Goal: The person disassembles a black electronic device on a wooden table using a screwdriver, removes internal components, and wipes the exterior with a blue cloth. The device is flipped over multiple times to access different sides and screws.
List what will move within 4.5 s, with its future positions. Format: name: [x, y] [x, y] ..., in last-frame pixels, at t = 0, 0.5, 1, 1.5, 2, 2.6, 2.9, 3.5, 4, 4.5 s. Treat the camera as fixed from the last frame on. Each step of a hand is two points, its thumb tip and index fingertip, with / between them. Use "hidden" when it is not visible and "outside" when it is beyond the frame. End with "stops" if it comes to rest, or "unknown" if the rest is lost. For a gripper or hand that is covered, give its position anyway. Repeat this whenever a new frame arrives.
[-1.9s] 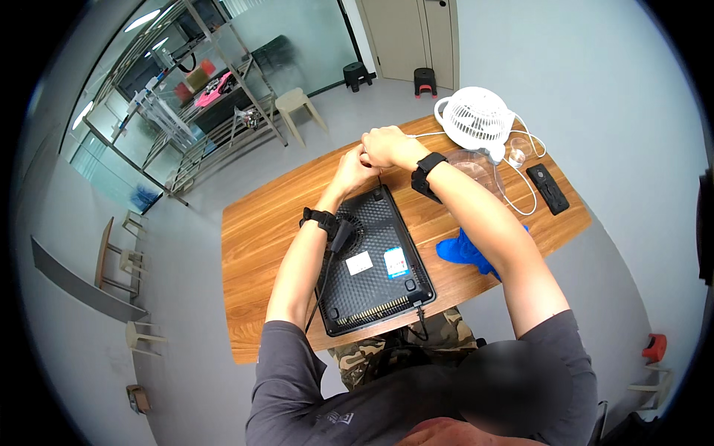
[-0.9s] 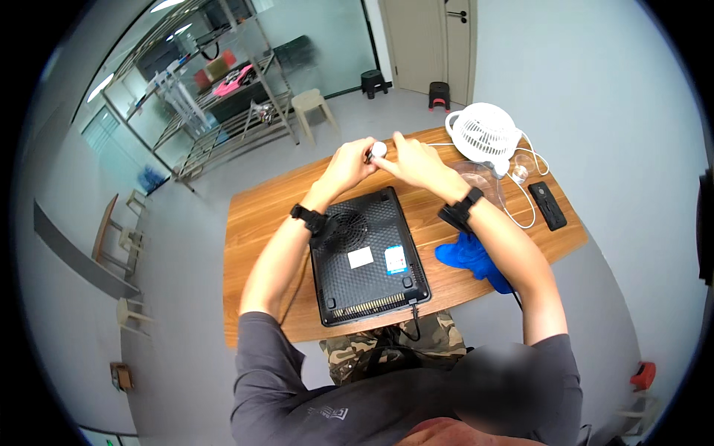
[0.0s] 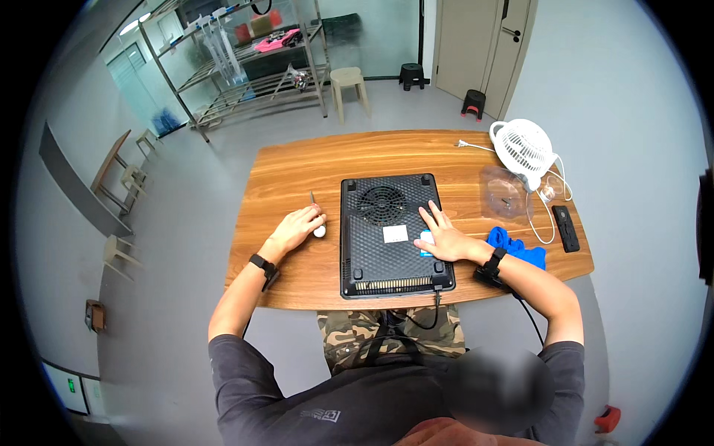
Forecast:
red and white screwdriver: [318, 221] [319, 224] [314, 199] [274, 206] stops
blue cloth: [517, 251] [517, 251] [517, 251] [499, 258] [422, 211] [388, 222] [392, 219] [404, 210] [412, 210] [416, 216]

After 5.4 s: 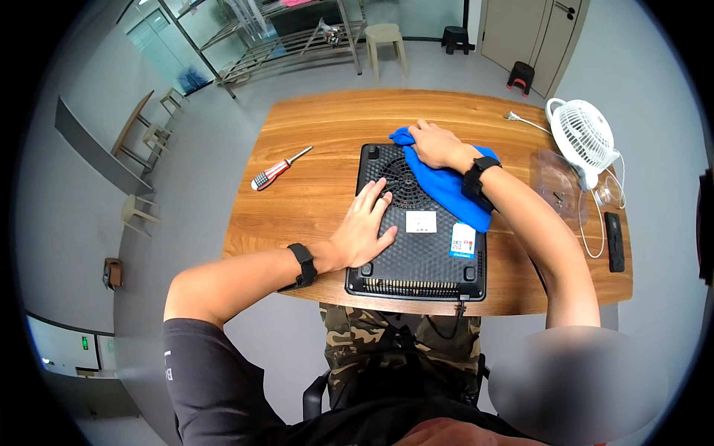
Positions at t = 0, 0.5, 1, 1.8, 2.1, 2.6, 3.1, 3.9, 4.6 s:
blue cloth: [444, 183] [424, 172] [450, 173] [411, 171] [411, 167] [423, 171] [429, 175] [491, 178] [481, 185]
right hand: [417, 147]/[414, 135] [385, 147]/[382, 136] [417, 140]/[424, 139] [367, 162]/[360, 146] [365, 158]/[362, 143] [383, 164]/[375, 137] [379, 157]/[384, 140] [481, 161]/[480, 132] [458, 149]/[469, 138]

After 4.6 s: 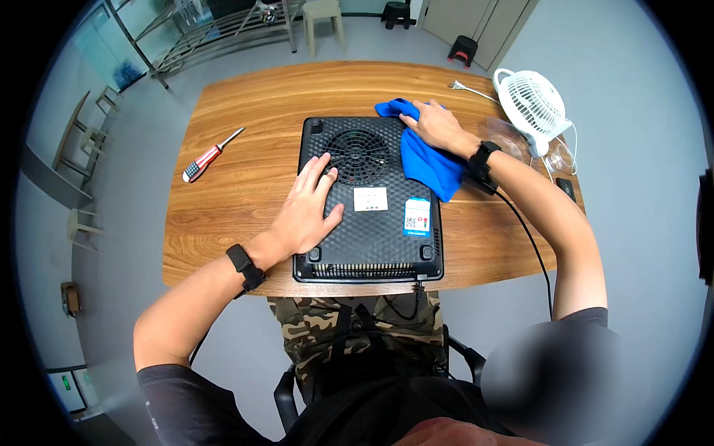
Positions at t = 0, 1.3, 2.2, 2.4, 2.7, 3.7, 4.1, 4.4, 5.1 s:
blue cloth: [427, 156] [434, 152] [437, 208] [437, 209] [424, 184] [406, 228] [430, 234] [429, 233] [432, 225]
right hand: [402, 120]/[413, 109] [409, 127]/[413, 105] [426, 232]/[430, 177] [426, 215]/[435, 177] [408, 169]/[410, 138] [427, 282]/[394, 273] [450, 285]/[428, 252] [452, 280]/[426, 255] [454, 241]/[433, 244]

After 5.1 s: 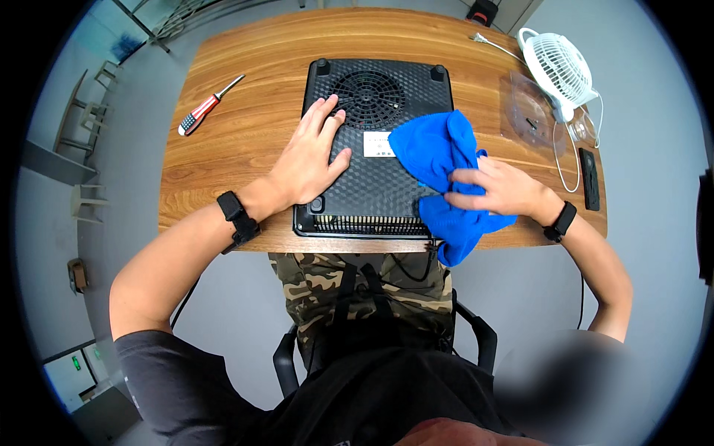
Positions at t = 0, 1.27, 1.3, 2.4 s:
blue cloth: [448, 178] [434, 171] [430, 173] [397, 190]
right hand: [472, 199]/[449, 200] [447, 236]/[418, 189] [445, 237]/[413, 190] [416, 239]/[369, 179]

